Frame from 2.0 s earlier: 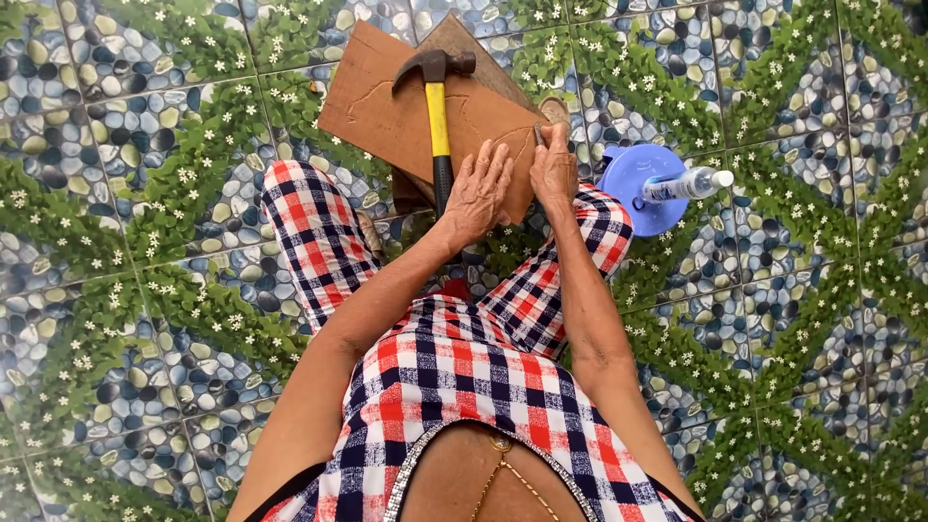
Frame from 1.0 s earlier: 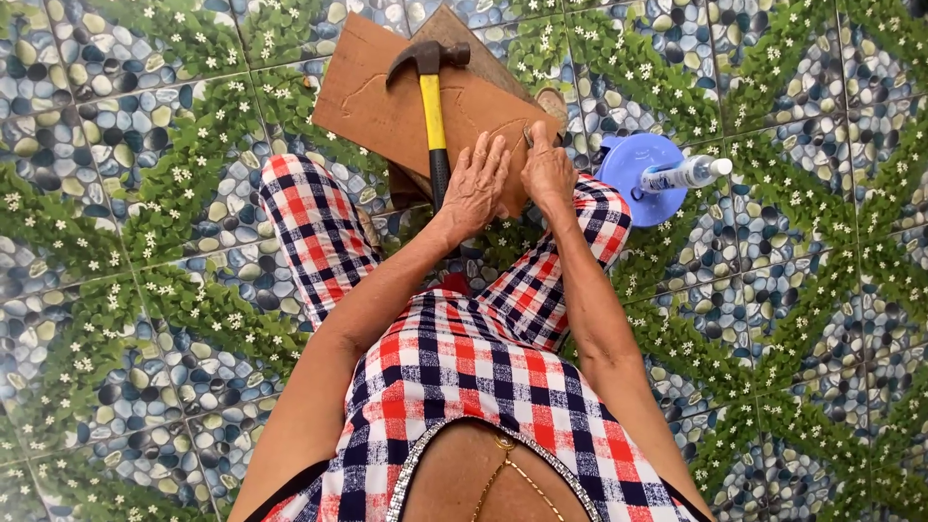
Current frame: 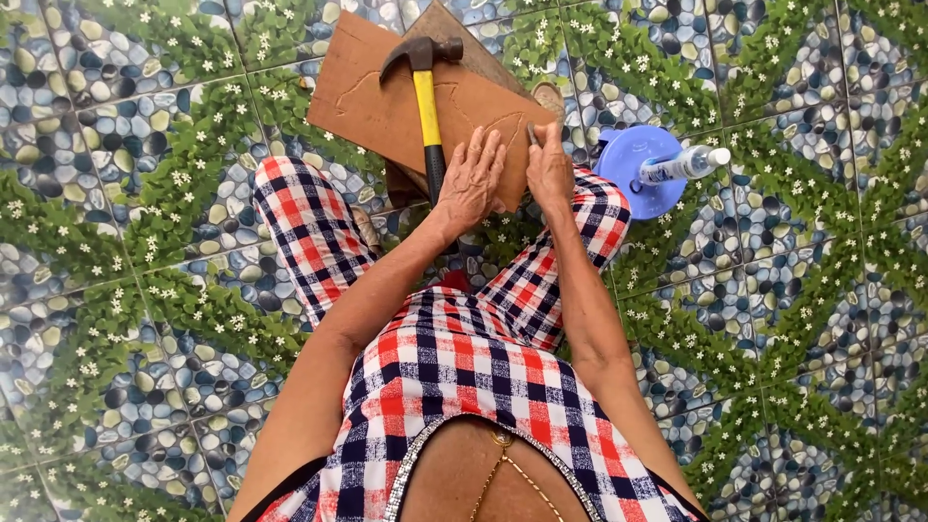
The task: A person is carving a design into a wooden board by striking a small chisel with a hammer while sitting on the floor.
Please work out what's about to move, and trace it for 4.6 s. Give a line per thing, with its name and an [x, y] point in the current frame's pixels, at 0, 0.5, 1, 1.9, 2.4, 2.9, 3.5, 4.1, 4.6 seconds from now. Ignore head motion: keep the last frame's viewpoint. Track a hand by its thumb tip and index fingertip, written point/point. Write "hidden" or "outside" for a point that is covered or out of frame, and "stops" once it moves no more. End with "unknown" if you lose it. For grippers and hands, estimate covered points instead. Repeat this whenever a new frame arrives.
small chisel with wooden handle: [534, 138] [530, 127] [528, 130] [513, 160] [531, 144] [533, 125] [528, 126] [522, 144] [513, 168]
right hand: [534, 148]/[534, 131] [533, 134]/[532, 119] [529, 140]/[527, 128] [516, 176]/[512, 161] [531, 156]/[530, 140] [533, 132]/[533, 116] [528, 136]/[527, 123] [523, 157]/[520, 147] [514, 181]/[510, 162]

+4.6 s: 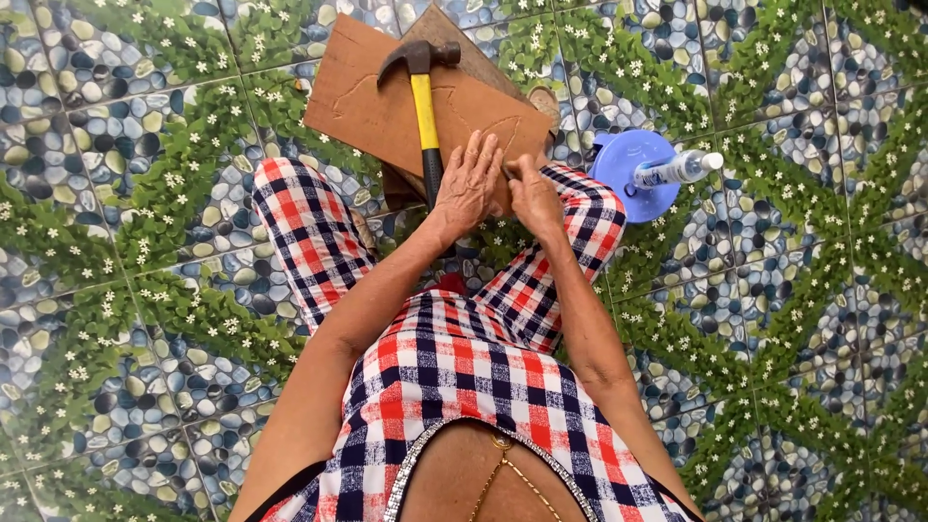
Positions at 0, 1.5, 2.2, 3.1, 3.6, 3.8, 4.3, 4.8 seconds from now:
small chisel with wooden handle: [509, 173] [519, 145] [531, 139] [521, 143] [520, 142] [518, 144] [525, 134] [523, 133]
right hand: [510, 185]/[506, 167] [523, 160]/[522, 137] [535, 153]/[534, 138] [521, 154]/[520, 141] [523, 152]/[518, 139] [521, 157]/[517, 144] [526, 147]/[524, 132] [525, 145]/[522, 132]

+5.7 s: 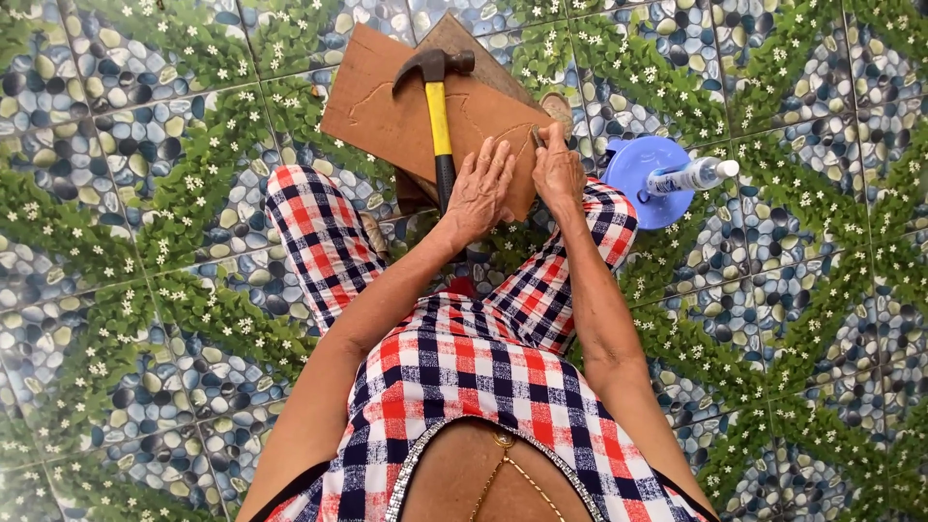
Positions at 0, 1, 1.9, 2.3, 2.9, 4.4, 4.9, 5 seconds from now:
small chisel with wooden handle: [538, 141] [530, 154] [537, 154] [533, 153] [525, 170] [541, 152] [540, 136] [540, 137]
right hand: [540, 150]/[540, 135] [534, 175]/[530, 151] [539, 162]/[535, 150] [535, 164]/[531, 150] [528, 182]/[523, 167] [544, 164]/[544, 169] [543, 144]/[542, 154] [543, 145]/[544, 154]

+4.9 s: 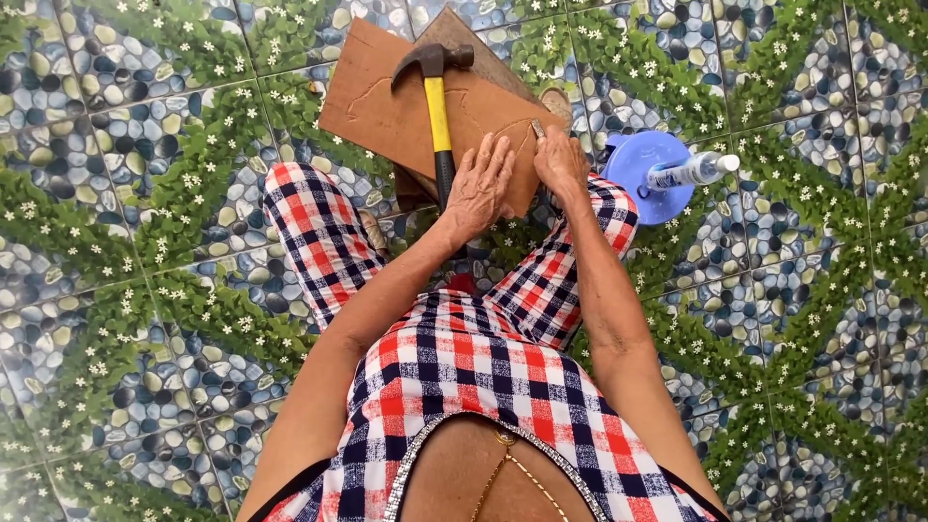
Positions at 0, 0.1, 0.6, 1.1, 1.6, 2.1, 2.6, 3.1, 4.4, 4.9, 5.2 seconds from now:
small chisel with wooden handle: [539, 132] [540, 133] [531, 151] [526, 171] [541, 131] [537, 136] [528, 157] [536, 155] [536, 148] [523, 171] [541, 158]
right hand: [543, 140]/[542, 150] [543, 141]/[544, 150] [536, 163]/[536, 170] [527, 184]/[530, 190] [545, 141]/[545, 150] [542, 148]/[540, 154] [531, 171]/[532, 176] [540, 168]/[541, 175] [536, 165]/[541, 160] [527, 189]/[528, 191] [542, 170]/[543, 177]

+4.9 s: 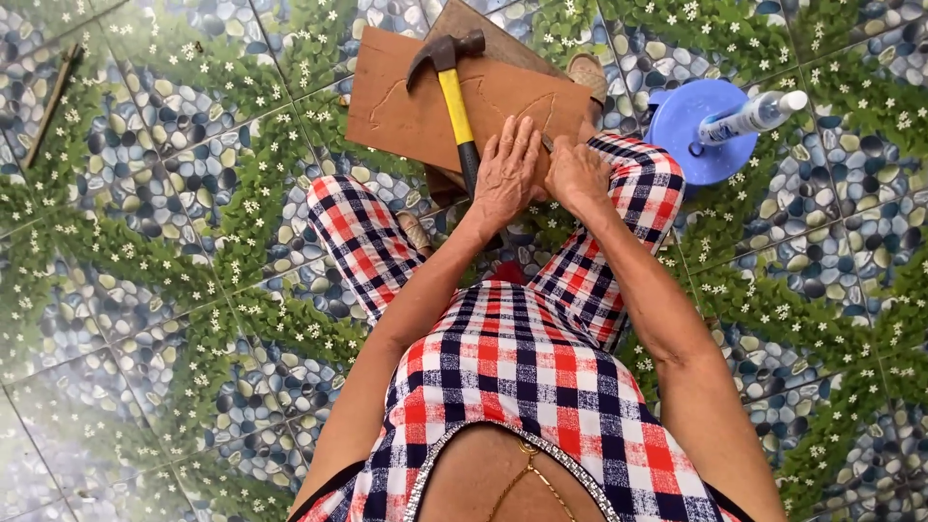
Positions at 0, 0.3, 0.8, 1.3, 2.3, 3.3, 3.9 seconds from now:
small chisel with wooden handle: [550, 146] [568, 130] [564, 107] [558, 113] [560, 134] [542, 122] [546, 122]
right hand: [556, 164]/[558, 166] [570, 142]/[573, 149] [569, 118]/[574, 126] [556, 149]/[566, 129] [565, 145]/[569, 151] [507, 104]/[517, 105] [509, 107]/[511, 112]

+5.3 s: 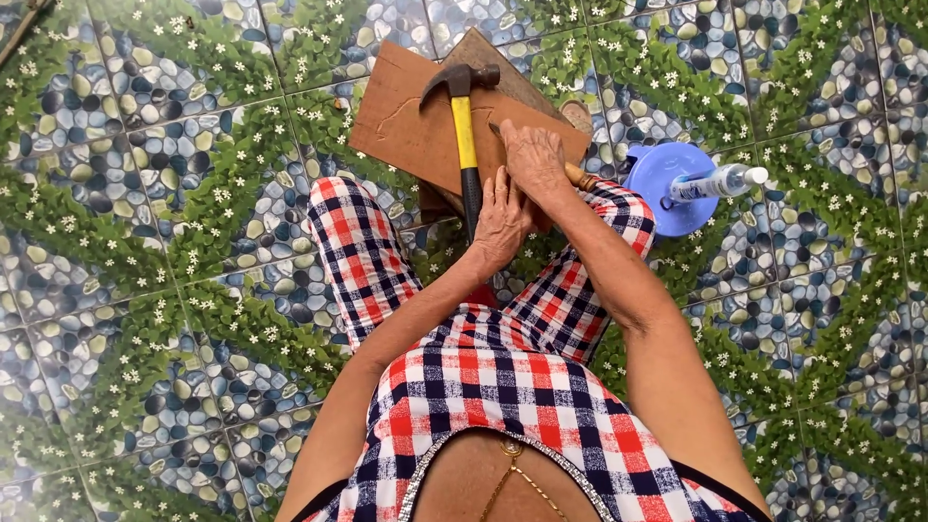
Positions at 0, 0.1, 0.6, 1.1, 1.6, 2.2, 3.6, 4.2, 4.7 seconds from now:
small chisel with wooden handle: [542, 157] [544, 159] [560, 186] [536, 154] [547, 165] [546, 164] [557, 180] [538, 158] [549, 171]
right hand: [510, 138]/[511, 141] [510, 144]/[511, 142] [527, 168]/[528, 171] [506, 134]/[512, 137] [513, 151]/[513, 151] [520, 151]/[522, 153] [524, 167]/[530, 168] [507, 146]/[508, 142] [516, 157]/[517, 156]

